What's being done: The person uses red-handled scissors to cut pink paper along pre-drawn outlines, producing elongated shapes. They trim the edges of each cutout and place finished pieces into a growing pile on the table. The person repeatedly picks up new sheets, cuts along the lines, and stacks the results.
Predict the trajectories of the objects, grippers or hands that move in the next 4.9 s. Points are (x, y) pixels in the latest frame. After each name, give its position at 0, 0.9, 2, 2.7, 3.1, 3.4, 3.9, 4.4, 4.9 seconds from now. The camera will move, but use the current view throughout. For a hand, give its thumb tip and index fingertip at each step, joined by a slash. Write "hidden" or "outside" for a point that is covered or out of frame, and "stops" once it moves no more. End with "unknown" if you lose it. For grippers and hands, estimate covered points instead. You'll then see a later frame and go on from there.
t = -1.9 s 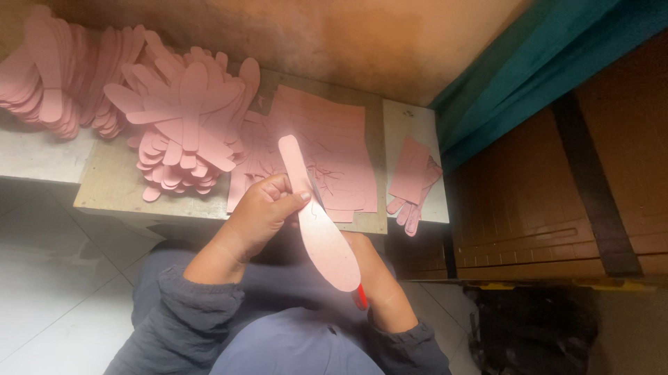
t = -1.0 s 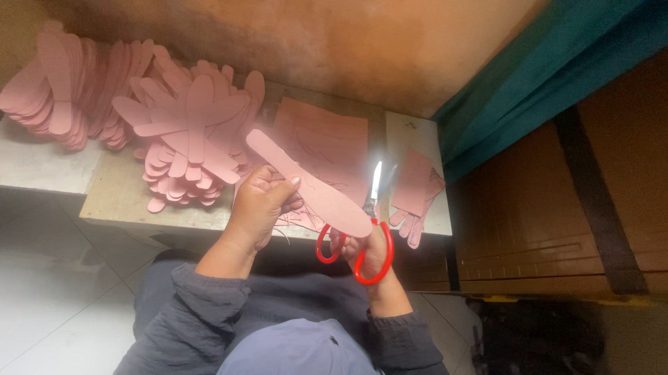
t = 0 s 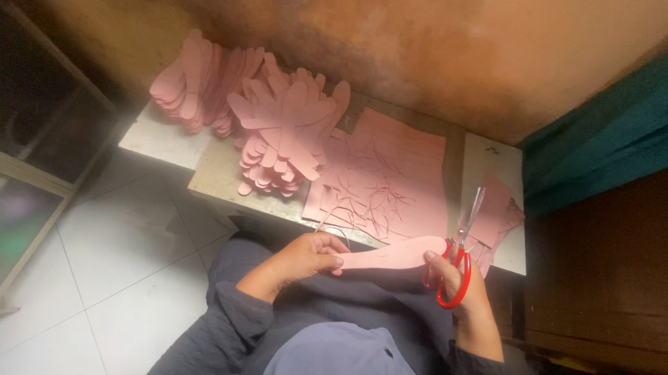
red-handled scissors: (459, 242) (403, 280) (428, 218) (444, 214) (505, 194) (489, 191) (507, 196) (514, 202) (515, 199)
pink insole-shaped cutout: (388, 256) (299, 126) stops
pink sheet with drawn outlines: (391, 177) (391, 177) (391, 177) (409, 161) (461, 151) (458, 148) (464, 151) stops
pink sheet with paper trimmings: hidden hidden hidden hidden (369, 158) (378, 171) (387, 169) (387, 173) (397, 181)
left hand: (340, 260)/(346, 253) (348, 234)/(337, 194) (378, 235)/(369, 201) (378, 212)/(360, 183) (365, 201)/(336, 170) (371, 188)/(339, 160) (366, 178)/(361, 164) (363, 202)/(350, 191) (358, 194)/(341, 175)
right hand: (430, 253)/(431, 252) (380, 283)/(385, 290) (407, 225)/(434, 224) (423, 212)/(433, 211) (489, 203)/(499, 193) (485, 205)/(495, 197) (497, 204)/(510, 200) (500, 205)/(514, 206) (500, 201)/(515, 202)

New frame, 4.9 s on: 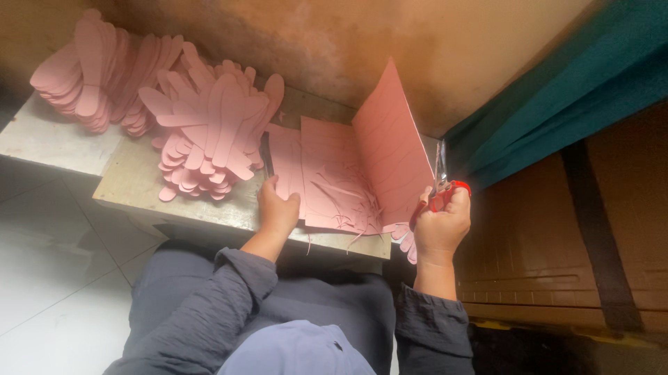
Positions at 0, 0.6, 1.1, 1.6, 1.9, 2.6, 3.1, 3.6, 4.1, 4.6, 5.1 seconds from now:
red-handled scissors: (440, 187) (430, 185) (445, 192) (506, 229) (473, 237) (457, 216) (461, 218) (472, 187) (421, 206) (375, 224) (373, 226)
pink sheet with drawn outlines: (392, 149) (387, 151) (394, 145) (425, 140) (388, 142) (334, 119) (294, 94) (305, 96) (241, 93) (236, 117) (235, 130)
left hand: (298, 191)/(280, 173) (294, 208)/(281, 185) (267, 202)/(264, 188) (266, 209)/(259, 192) (309, 197)/(319, 184) (288, 187)/(290, 161) (278, 183)/(272, 165) (276, 186)/(273, 159) (264, 215)/(270, 176) (267, 247)/(276, 214) (268, 251)/(280, 217)
right hand: (428, 190)/(441, 190) (422, 191)/(431, 186) (434, 196)/(445, 192) (470, 215)/(485, 221) (441, 224)/(455, 227) (421, 206)/(434, 211) (443, 196)/(440, 208) (437, 171)/(444, 180) (396, 201)/(393, 206) (367, 221)/(346, 229) (365, 223)/(345, 224)

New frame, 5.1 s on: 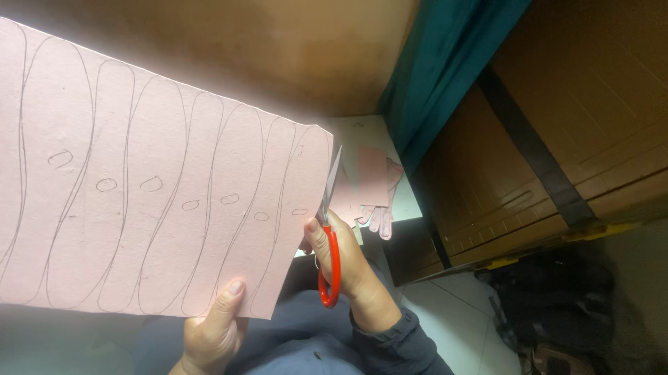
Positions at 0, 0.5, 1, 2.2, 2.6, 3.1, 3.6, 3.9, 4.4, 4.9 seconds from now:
red-handled scissors: (324, 221) (325, 216) (315, 215) (313, 212) (324, 212) (322, 211) (328, 212) (326, 212) stops
pink sheet with drawn outlines: (151, 187) (155, 192) (148, 201) (152, 210) (167, 212) (168, 210) (177, 208) (175, 209) (170, 212) (175, 215)
left hand: (236, 285)/(239, 249) (244, 287)/(244, 252) (243, 286)/(238, 252) (246, 285)/(244, 257) (251, 293)/(249, 264) (250, 291)/(246, 261) (248, 294)/(245, 265) (248, 295)/(244, 264) (241, 295)/(241, 272) (244, 301)/(238, 272)
right hand: (310, 222)/(300, 229) (314, 216)/(306, 235) (303, 220)/(301, 236) (302, 215)/(305, 240) (313, 212)/(315, 239) (309, 212)/(314, 239) (318, 209)/(319, 238) stops

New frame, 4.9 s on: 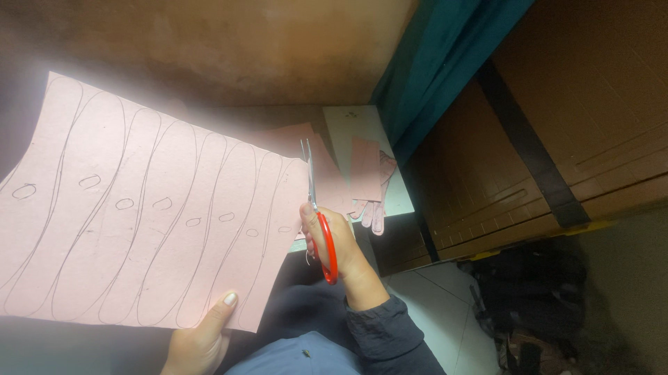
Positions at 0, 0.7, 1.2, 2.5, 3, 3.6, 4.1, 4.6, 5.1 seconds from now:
red-handled scissors: (314, 206) (316, 209) (314, 211) (329, 192) (394, 154) (345, 173) (317, 213) (300, 224) (306, 225)
pink sheet with drawn outlines: (155, 208) (158, 206) (158, 209) (212, 222) (299, 87) (249, 61) (163, 93) (188, 88) (186, 84)
left hand: (229, 299)/(223, 268) (216, 300)/(214, 278) (221, 305)/(209, 271) (173, 302)/(187, 261) (255, 200)/(264, 170) (262, 189)/(258, 188) (209, 177)/(220, 171) (236, 193)/(236, 177) (249, 195)/(247, 177)
right hand: (305, 204)/(308, 234) (307, 209)/(309, 236) (304, 211)/(307, 235) (313, 196)/(310, 197) (358, 148)/(356, 159) (316, 182)/(328, 182) (303, 231)/(306, 224) (300, 245)/(280, 223) (303, 237)/(286, 232)

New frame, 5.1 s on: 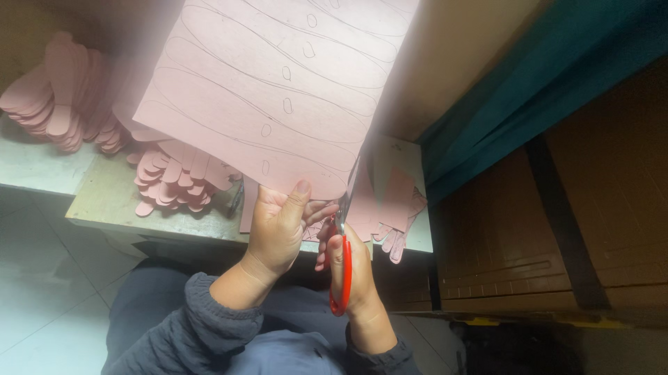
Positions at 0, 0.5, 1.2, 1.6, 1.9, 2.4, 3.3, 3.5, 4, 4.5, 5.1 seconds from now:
red-handled scissors: (340, 227) (343, 229) (345, 237) (341, 239) (339, 241) (336, 244) (331, 247) stops
pink sheet with drawn outlines: (287, 75) (289, 78) (317, 85) (325, 101) (328, 100) (332, 108) (355, 120) (354, 121) (352, 123) (359, 128) (351, 127)
left hand: (304, 184)/(304, 168) (306, 185)/(311, 168) (304, 185)/(307, 174) (305, 191)/(307, 176) (304, 192)/(309, 178) (301, 193)/(301, 181) (303, 202)/(307, 192) (301, 203)/(303, 197) (302, 205)/(307, 199) stops
right hand: (337, 236)/(318, 229) (337, 240)/(323, 242) (334, 248)/(330, 253) (332, 251)/(327, 255) (333, 251)/(325, 258) (326, 255)/(328, 269) (321, 254)/(320, 267) (321, 256)/(321, 269) (318, 257)/(319, 270) stops

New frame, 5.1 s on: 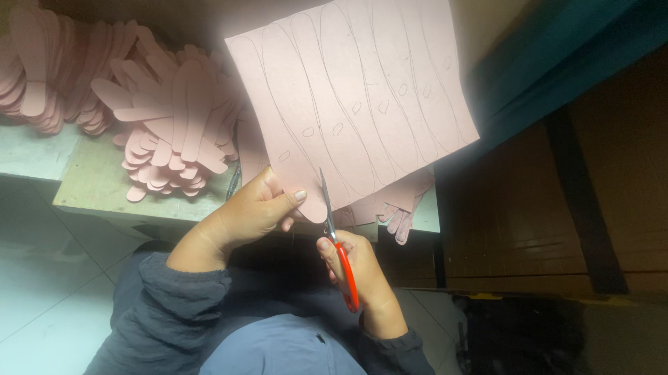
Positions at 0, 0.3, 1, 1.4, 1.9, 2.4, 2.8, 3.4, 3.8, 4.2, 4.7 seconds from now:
red-handled scissors: (332, 231) (333, 229) (302, 232) (313, 232) (317, 232) (319, 231) (320, 231) (296, 236) (292, 240) (292, 238) (301, 234)
pink sheet with drawn outlines: (355, 102) (361, 99) (358, 126) (374, 131) (370, 128) (368, 126) (369, 126) (357, 154) (352, 137) (347, 149) (377, 149)
left hand: (304, 193)/(309, 184) (303, 186)/(308, 177) (295, 170)/(281, 171) (299, 175)/(297, 183) (300, 178)/(300, 178) (297, 177)/(301, 165) (294, 176)/(300, 161) (289, 168)/(278, 178) (277, 164)/(270, 165) (273, 165)/(266, 170) (284, 170)/(283, 179)
right hand: (320, 241)/(325, 259) (322, 238)/(324, 255) (317, 234)/(286, 264) (314, 236)/(291, 250) (310, 232)/(298, 255) (310, 233)/(309, 260) (309, 232)/(311, 259) (305, 242)/(279, 268) (298, 248)/(278, 271) (312, 240)/(275, 273) (308, 242)/(287, 261)

